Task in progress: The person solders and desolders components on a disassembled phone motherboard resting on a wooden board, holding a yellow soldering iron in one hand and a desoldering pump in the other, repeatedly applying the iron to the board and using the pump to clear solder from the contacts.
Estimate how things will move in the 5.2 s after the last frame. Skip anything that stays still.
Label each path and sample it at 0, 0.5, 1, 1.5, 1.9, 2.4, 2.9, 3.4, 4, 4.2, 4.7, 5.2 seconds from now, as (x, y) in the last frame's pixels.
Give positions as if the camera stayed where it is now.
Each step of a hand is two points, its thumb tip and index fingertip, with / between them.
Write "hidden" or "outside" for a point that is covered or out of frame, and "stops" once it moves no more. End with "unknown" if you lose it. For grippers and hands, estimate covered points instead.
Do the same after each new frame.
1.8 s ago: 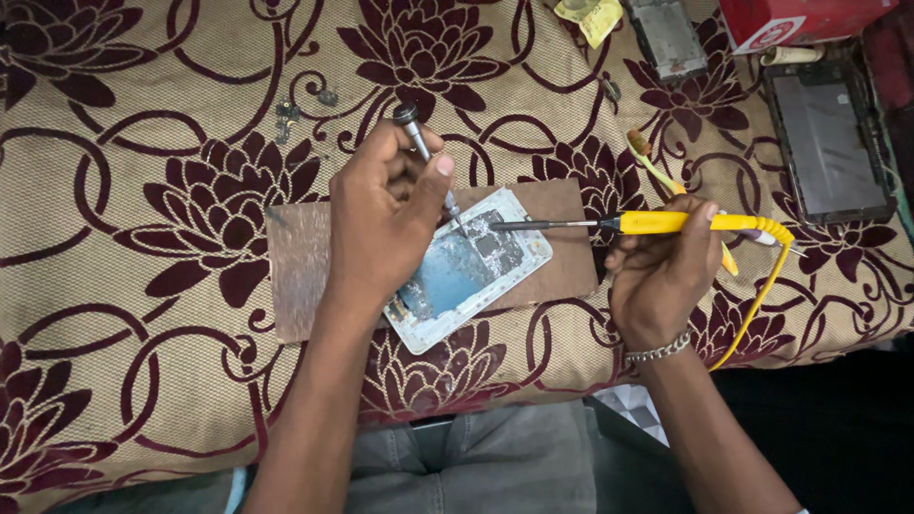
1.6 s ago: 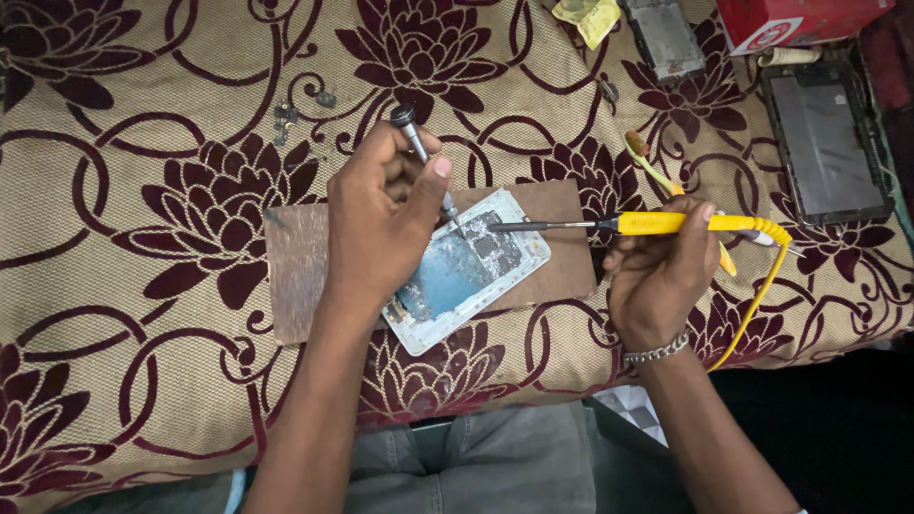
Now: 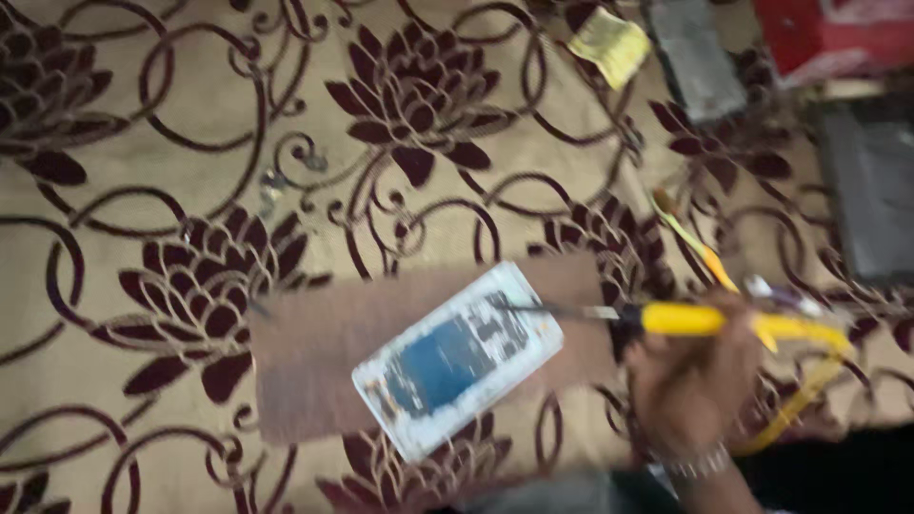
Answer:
yellow soldering iron: (671, 318) (677, 348) (683, 378) (640, 290) (638, 282) (640, 294) (696, 298) (666, 303) (653, 300) (656, 300) (695, 289) (666, 285)
silver pen-shaped tool with black cap: hidden hidden hidden hidden (327, 379) (306, 328) (346, 331) (358, 332) (340, 325) (344, 324) (296, 331) (196, 314)
left hand: (480, 468)/(496, 433) (501, 416)/(514, 396) unknown
right hand: (761, 316)/(709, 298) (767, 233)/(717, 235) (751, 292)/(700, 285) (716, 284)/(666, 275) (719, 276)/(664, 268) (724, 293)/(666, 281) (767, 283)/(711, 293) (757, 300)/(696, 293) (744, 305)/(688, 290) (750, 302)/(691, 289) (775, 289)/(719, 278) (756, 312)/(702, 284)

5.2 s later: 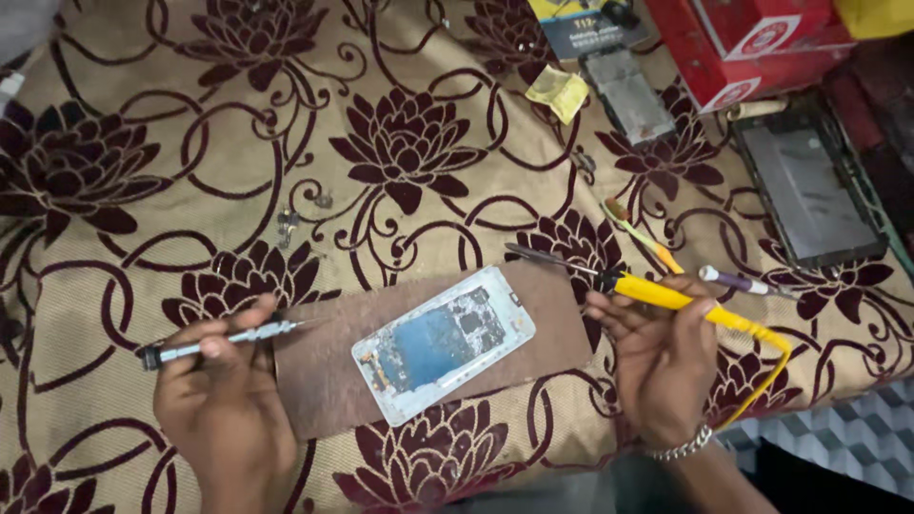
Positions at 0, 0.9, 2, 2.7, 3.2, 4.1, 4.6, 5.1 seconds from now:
yellow soldering iron: (637, 288) (654, 304) (634, 307) (633, 307) (635, 308) (639, 249) (641, 261) (639, 261)
silver pen-shaped tool with black cap: (223, 341) (341, 353) (366, 347) (367, 343) (360, 344) (375, 299) stops
left hand: (219, 333)/(230, 330) (355, 350)/(354, 338) (384, 350)/(374, 330) (383, 346)/(375, 328) (379, 344)/(372, 326) (389, 296)/(387, 290) stops
right hand: (715, 302)/(667, 284) (739, 296)/(676, 298) (703, 300)/(661, 291) (675, 299)/(661, 291) (681, 300)/(661, 290) (690, 234)/(653, 239) (700, 248)/(664, 249) (692, 248)/(661, 249)

